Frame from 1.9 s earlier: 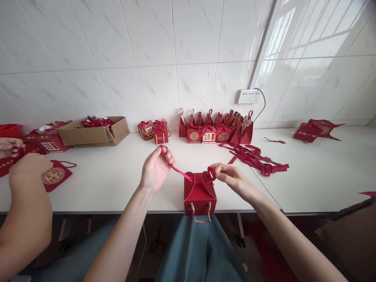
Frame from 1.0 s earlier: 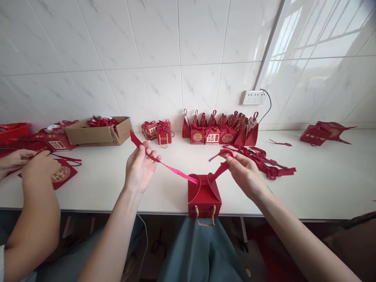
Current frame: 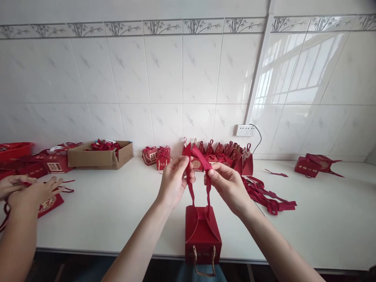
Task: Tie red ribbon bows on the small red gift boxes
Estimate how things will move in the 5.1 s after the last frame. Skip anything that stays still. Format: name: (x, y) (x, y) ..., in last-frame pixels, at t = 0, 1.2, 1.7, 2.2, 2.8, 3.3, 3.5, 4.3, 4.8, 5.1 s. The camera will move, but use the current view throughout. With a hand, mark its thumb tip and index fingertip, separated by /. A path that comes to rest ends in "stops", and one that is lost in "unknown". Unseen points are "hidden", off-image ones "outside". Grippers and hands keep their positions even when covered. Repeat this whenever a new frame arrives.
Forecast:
red satin ribbon: (199, 174) (192, 168) (195, 180) (198, 183) (205, 187) (201, 186) (199, 202) (200, 215) (200, 216) (200, 219)
left hand: (191, 156)/(193, 161) (192, 160)/(193, 162) (195, 168)/(197, 169) (197, 175)/(204, 175) (198, 183)/(209, 185) (173, 196)/(171, 196) (155, 201)/(152, 211) (164, 223)/(158, 212) (182, 218)/(174, 233) (180, 220)/(172, 235)
right hand: (208, 171)/(208, 174) (195, 158)/(196, 161) (206, 181)/(202, 184) (199, 178)/(197, 174) (207, 168)/(201, 169) (227, 168)/(231, 156) (240, 181)/(243, 172) (234, 203)/(232, 204) (214, 213)/(224, 226) (216, 219)/(226, 228)

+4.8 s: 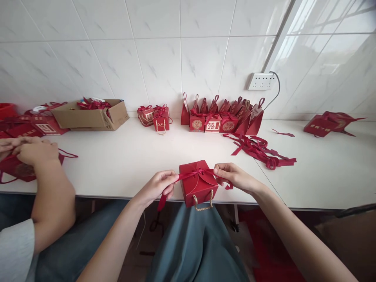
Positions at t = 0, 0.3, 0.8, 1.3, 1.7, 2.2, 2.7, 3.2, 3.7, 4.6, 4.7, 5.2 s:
red satin ribbon: (198, 172) (198, 174) (199, 178) (195, 176) (196, 174) (197, 169) (198, 168) (196, 170) (197, 171) (189, 183) (188, 182) (191, 175)
left hand: (179, 174)/(172, 186) (177, 175)/(170, 187) (175, 178)/(166, 190) (181, 172)/(182, 176) (192, 183)/(191, 179) (193, 173)/(194, 172) (194, 167)/(194, 171) (191, 168)/(192, 172) (195, 166)/(194, 171) (182, 190)/(184, 179) (182, 190)/(184, 181) (184, 178)/(187, 183)
right hand: (213, 169)/(221, 179) (214, 174)/(223, 181) (218, 176)/(226, 182) (203, 167)/(203, 172) (202, 163)/(201, 170) (199, 167)/(197, 172) (202, 168)/(199, 171) (201, 174)/(196, 174) (201, 171)/(197, 173) (196, 175)/(197, 176) stops

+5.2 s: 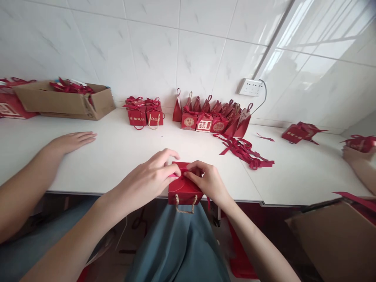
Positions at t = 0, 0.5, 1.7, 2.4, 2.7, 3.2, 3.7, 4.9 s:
red satin ribbon: (182, 172) (187, 167) (188, 171) (188, 175) stops
left hand: (175, 174)/(178, 179) (191, 168)/(192, 170) (187, 174)/(188, 176) (187, 168)/(188, 179) (187, 167)/(190, 178) (184, 167)/(185, 179) (182, 172)/(182, 177) (185, 173)/(182, 178)
right hand: (187, 172)/(187, 172) (189, 172)/(187, 175) (192, 172)/(193, 173) (194, 171)/(193, 171) (198, 178)/(193, 178) (198, 174)/(194, 178) (201, 178)/(196, 179) (197, 179)/(198, 181)

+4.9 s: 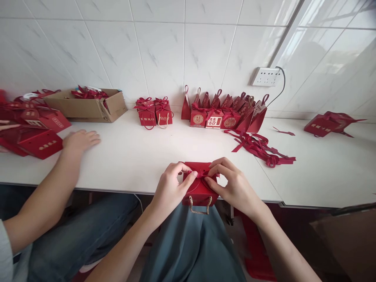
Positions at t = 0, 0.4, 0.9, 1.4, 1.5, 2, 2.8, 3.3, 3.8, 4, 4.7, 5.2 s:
small red gift box with rope handle: (200, 185) (201, 184) (194, 183) (192, 185) (191, 184) (191, 183) (193, 188) (194, 185) (196, 185) (195, 186) (192, 185) (193, 184)
red satin ribbon: (200, 175) (200, 175) (194, 172) (191, 175) (190, 175) (190, 176) (190, 179) (194, 178) (195, 175) (195, 174) (191, 176) (191, 176)
left hand: (194, 172)/(192, 176) (192, 172)/(190, 179) (185, 171)/(183, 180) (178, 174)/(177, 182) (177, 173)/(176, 182) (177, 174)/(175, 185) (177, 179)/(179, 181) (179, 179)/(192, 180) (180, 180)/(195, 176) (180, 180)/(197, 176) (179, 176)/(187, 167) (181, 175)/(172, 188)
right hand: (208, 178)/(208, 180) (210, 173)/(221, 187) (202, 171)/(209, 182) (203, 172)/(211, 183) (203, 171)/(210, 182) (206, 176)/(217, 184) (174, 168)/(177, 170) (187, 154)/(192, 161) (208, 166)/(212, 174) (201, 157)/(204, 162) (202, 175)/(218, 190) (205, 171)/(217, 188)

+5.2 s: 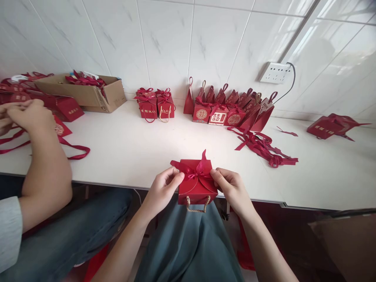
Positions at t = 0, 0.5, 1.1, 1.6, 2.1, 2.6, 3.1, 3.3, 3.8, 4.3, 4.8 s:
small red gift box with rope handle: (197, 182) (197, 181) (197, 184) (195, 180) (196, 174) (199, 181) (201, 182) (202, 182) (199, 182) stops
red satin ribbon: (196, 174) (196, 175) (196, 174) (194, 171) (199, 162) (199, 168) (203, 169) (203, 168) (198, 172) (199, 175) (200, 176)
left hand: (184, 172)/(174, 185) (184, 173)/(174, 185) (138, 167)/(129, 141) (164, 168)/(166, 154) (173, 161)/(172, 156) (188, 168)/(192, 168) (199, 173)/(208, 170) (198, 173)/(208, 169) (183, 161)/(179, 162) (184, 172)/(180, 175) (185, 174)/(183, 179)
right hand: (211, 169)/(222, 187) (213, 168)/(223, 185) (225, 171)/(215, 177) (208, 185)/(212, 166) (222, 181)/(220, 173) (225, 169)/(223, 175) (223, 181)/(226, 179) (225, 188)/(220, 189) (232, 149)/(229, 169) (209, 157)/(215, 172) (216, 164)/(218, 180)

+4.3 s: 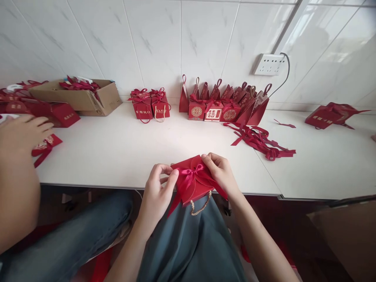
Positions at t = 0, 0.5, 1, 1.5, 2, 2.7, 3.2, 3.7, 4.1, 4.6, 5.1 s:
left hand: (177, 170)/(174, 174) (178, 172)/(177, 178) (179, 172)/(178, 175) (183, 174)/(183, 177) (183, 170)/(182, 170) (182, 170)/(183, 169) (180, 169)/(176, 176) (175, 172)/(179, 175) (177, 176)/(182, 176) (176, 171)/(180, 176) (176, 161)/(164, 180)
right hand: (201, 154)/(209, 169) (208, 161)/(212, 177) (208, 161)/(211, 177) (208, 160)/(213, 176) (207, 161)/(211, 175) (206, 162)/(210, 175) (207, 163)/(210, 176) (206, 164)/(210, 177) stops

